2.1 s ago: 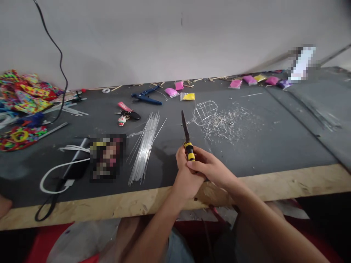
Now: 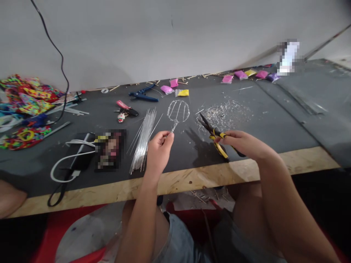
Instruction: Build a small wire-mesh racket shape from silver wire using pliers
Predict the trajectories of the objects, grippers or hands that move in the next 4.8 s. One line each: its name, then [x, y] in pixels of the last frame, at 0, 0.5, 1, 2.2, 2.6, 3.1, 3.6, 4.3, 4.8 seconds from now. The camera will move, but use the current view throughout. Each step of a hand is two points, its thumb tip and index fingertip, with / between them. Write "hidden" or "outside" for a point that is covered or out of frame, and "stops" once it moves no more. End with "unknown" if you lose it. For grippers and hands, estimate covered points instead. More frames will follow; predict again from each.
yellow and black long-nose pliers: [217, 137] [199, 139] stops
silver wire-mesh racket: [172, 131] [182, 134] [197, 138] [187, 142] [186, 143] [190, 142] [191, 142] stops
left hand: [173, 135]/[174, 137] [182, 142]/[181, 136] [192, 146]/[194, 142] [190, 144]/[189, 139] [187, 143]/[188, 142] [188, 143]/[189, 140] [193, 146]/[189, 136] [195, 145]/[192, 139] [193, 142]/[199, 145]
right hand: [219, 140]/[217, 144] [209, 136]/[208, 129] [199, 136]/[196, 137] [188, 145]/[184, 143] [188, 146]/[182, 145] [192, 142]/[187, 143] [193, 140]/[190, 139] stops

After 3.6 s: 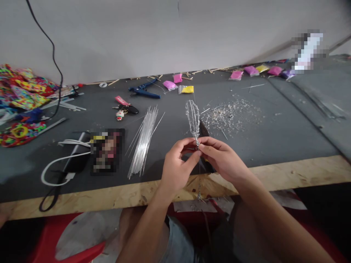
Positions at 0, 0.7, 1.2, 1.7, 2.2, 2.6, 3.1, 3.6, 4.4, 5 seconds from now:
left hand: [200, 153]/[196, 140] [202, 151]/[198, 144] [200, 148]/[207, 152] [199, 148]/[206, 151] [199, 148]/[204, 148] [203, 150]/[206, 151] [201, 149]/[206, 151] [200, 150]/[202, 155] [197, 146]/[201, 148] [196, 146]/[200, 149]
right hand: [200, 146]/[196, 144] [202, 143]/[197, 146] [202, 144]/[197, 146] [200, 144]/[196, 146] [201, 142]/[196, 142] [204, 142]/[198, 143] [202, 143]/[195, 144] [200, 145]/[189, 142] [202, 149]/[195, 139] [200, 150]/[196, 142]

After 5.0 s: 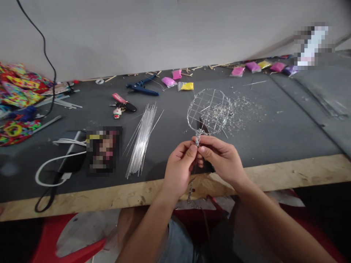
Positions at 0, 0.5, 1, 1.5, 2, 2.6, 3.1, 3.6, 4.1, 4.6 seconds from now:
silver wire-mesh racket: [197, 147] [198, 147] [200, 149] [203, 148] [203, 151] [205, 148] [200, 146] [194, 148] [192, 148] [192, 145]
left hand: [196, 146]/[200, 149] [197, 147]/[201, 151] [201, 149]/[202, 154] [202, 149]/[203, 155] [205, 151]/[203, 157] [207, 147]/[207, 151] [202, 148]/[204, 150] [200, 149]/[202, 146] [198, 152]/[201, 155] [196, 149]/[196, 144]
right hand: [200, 150]/[196, 141] [199, 148]/[196, 143] [203, 149]/[201, 146] [205, 145]/[202, 146] [205, 146]/[202, 149] [205, 137]/[201, 134] [203, 132]/[201, 132] [195, 138]/[197, 141] [192, 137]/[193, 144] [194, 130]/[193, 138]

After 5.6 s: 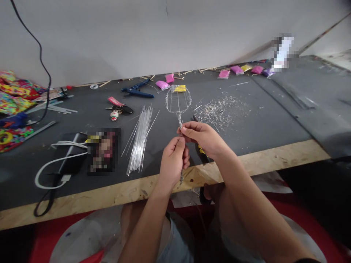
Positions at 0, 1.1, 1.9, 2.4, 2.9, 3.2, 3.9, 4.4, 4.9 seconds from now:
silver wire-mesh racket: [181, 130] [183, 133] [188, 126] [190, 123] [187, 125] [192, 119] [191, 143] [191, 146] [201, 132]
left hand: [186, 138]/[186, 147] [188, 142]/[191, 146] [192, 140]/[191, 156] [194, 141]/[192, 157] [194, 142]/[193, 158] [194, 143]/[195, 144] [179, 138]/[175, 135] [183, 139]/[181, 137] [191, 139]/[196, 141]
right hand: [182, 130]/[180, 131] [183, 132]/[178, 140] [188, 125]/[187, 133] [191, 124]/[191, 132] [189, 126]/[189, 134] [192, 118]/[190, 125] [196, 146]/[194, 153] [191, 143]/[187, 150] [201, 123]/[196, 127]

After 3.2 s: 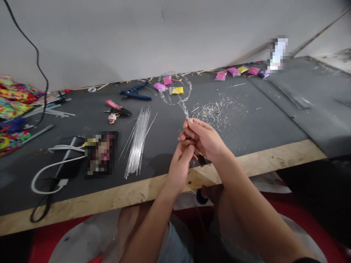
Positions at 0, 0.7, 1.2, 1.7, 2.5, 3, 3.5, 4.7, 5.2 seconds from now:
silver wire-mesh racket: [188, 122] [188, 146] [188, 148] [197, 134] [200, 132] [196, 132] [202, 142] [201, 148] [201, 149]
left hand: [191, 145]/[192, 147] [175, 141]/[171, 137] [180, 142]/[178, 139] [188, 142]/[193, 143] [196, 148]/[196, 161] [191, 152]/[187, 168] [204, 163]/[205, 177] [204, 175]/[209, 190] [202, 177]/[206, 183]
right hand: [189, 121]/[186, 128] [192, 148]/[191, 156] [188, 146]/[185, 152] [198, 125]/[192, 129] [201, 116]/[198, 114] [200, 114]/[197, 117] [199, 119]/[196, 122] [198, 129]/[193, 129] [199, 126]/[194, 127]

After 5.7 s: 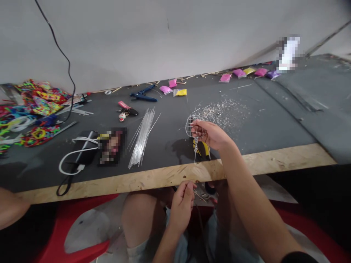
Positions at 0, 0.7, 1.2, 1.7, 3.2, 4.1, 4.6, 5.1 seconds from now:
silver wire-mesh racket: [196, 150] [192, 149] [194, 148] [194, 148] [176, 131] stops
small clear bag with yellow filling: [180, 92] [180, 92] [180, 92] [180, 92] [180, 92] [178, 93] [185, 97] [184, 122]
right hand: [197, 121]/[192, 125] [193, 123]/[190, 122] [195, 119]/[195, 123] [195, 119]/[195, 123] [197, 117]/[195, 119] [181, 97]/[181, 93] [191, 96]/[189, 100] [189, 116]/[188, 115]

